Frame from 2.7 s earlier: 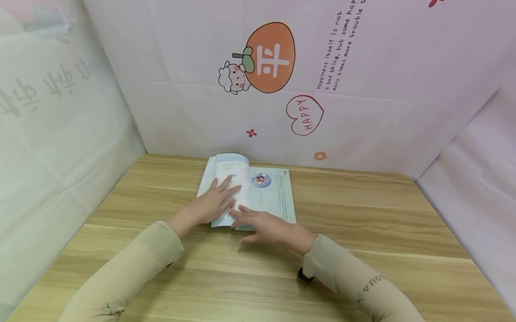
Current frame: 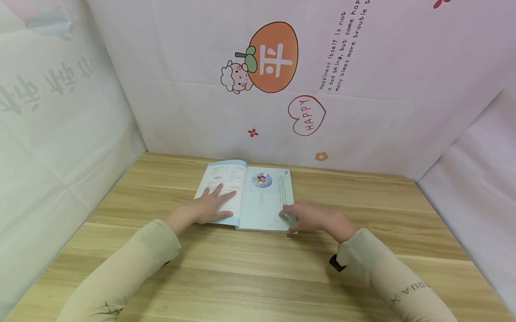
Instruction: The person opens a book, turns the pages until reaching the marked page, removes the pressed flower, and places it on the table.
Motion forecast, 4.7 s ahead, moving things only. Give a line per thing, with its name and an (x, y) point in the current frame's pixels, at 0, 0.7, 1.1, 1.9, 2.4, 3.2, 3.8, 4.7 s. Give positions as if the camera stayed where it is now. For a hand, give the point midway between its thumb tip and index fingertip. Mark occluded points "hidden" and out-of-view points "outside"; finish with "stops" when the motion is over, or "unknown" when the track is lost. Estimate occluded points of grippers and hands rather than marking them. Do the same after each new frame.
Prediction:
right hand: (288, 225) (295, 223) (294, 220) (291, 214) (293, 225) (290, 208) (275, 206) (254, 215)

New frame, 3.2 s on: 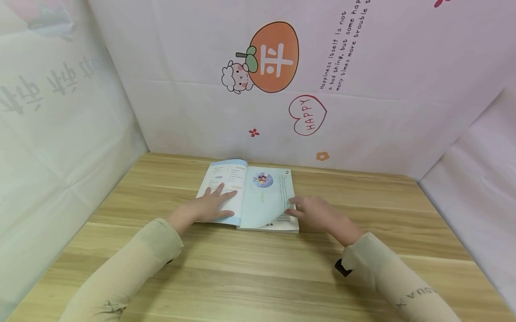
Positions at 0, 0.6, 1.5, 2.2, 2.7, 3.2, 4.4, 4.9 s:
right hand: (291, 208) (276, 206) (255, 214) (246, 220) (243, 224) (262, 221) (291, 227) (290, 226)

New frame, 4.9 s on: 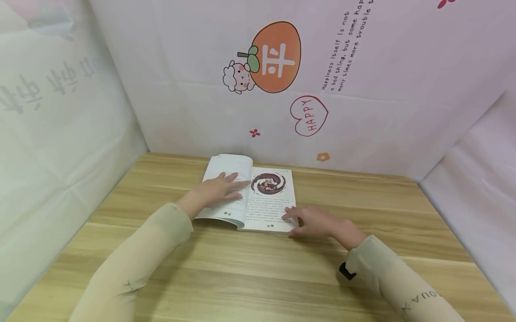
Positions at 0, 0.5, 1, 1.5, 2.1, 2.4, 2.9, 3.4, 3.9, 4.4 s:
right hand: (291, 227) (292, 227) (293, 226) (299, 224) (295, 210) (289, 200) (273, 204) (262, 213) (257, 211) (246, 217)

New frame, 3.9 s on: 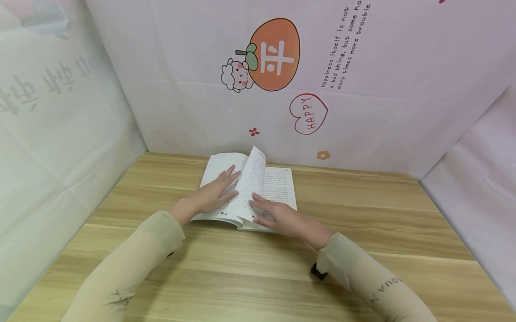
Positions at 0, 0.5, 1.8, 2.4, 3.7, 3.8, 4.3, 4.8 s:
right hand: (256, 211) (246, 216) (229, 228) (239, 230) (293, 225) (294, 227) (297, 228) (298, 227)

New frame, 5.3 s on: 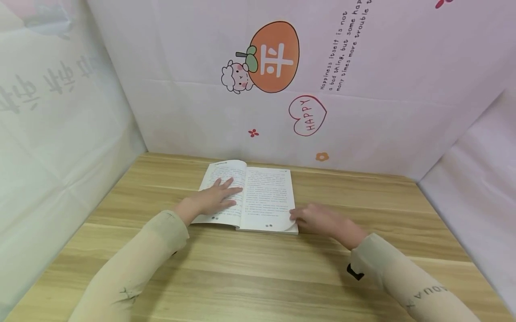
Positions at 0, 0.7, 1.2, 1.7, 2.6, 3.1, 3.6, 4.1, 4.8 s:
right hand: (298, 220) (288, 201) (281, 190) (272, 198) (262, 205) (257, 208) (251, 210) (245, 222) (242, 225)

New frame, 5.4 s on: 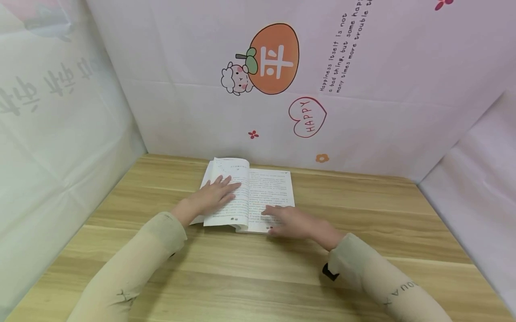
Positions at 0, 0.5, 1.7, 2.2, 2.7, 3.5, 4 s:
right hand: (269, 224) (286, 228) (296, 215) (287, 205) (285, 209) (278, 214) (271, 217)

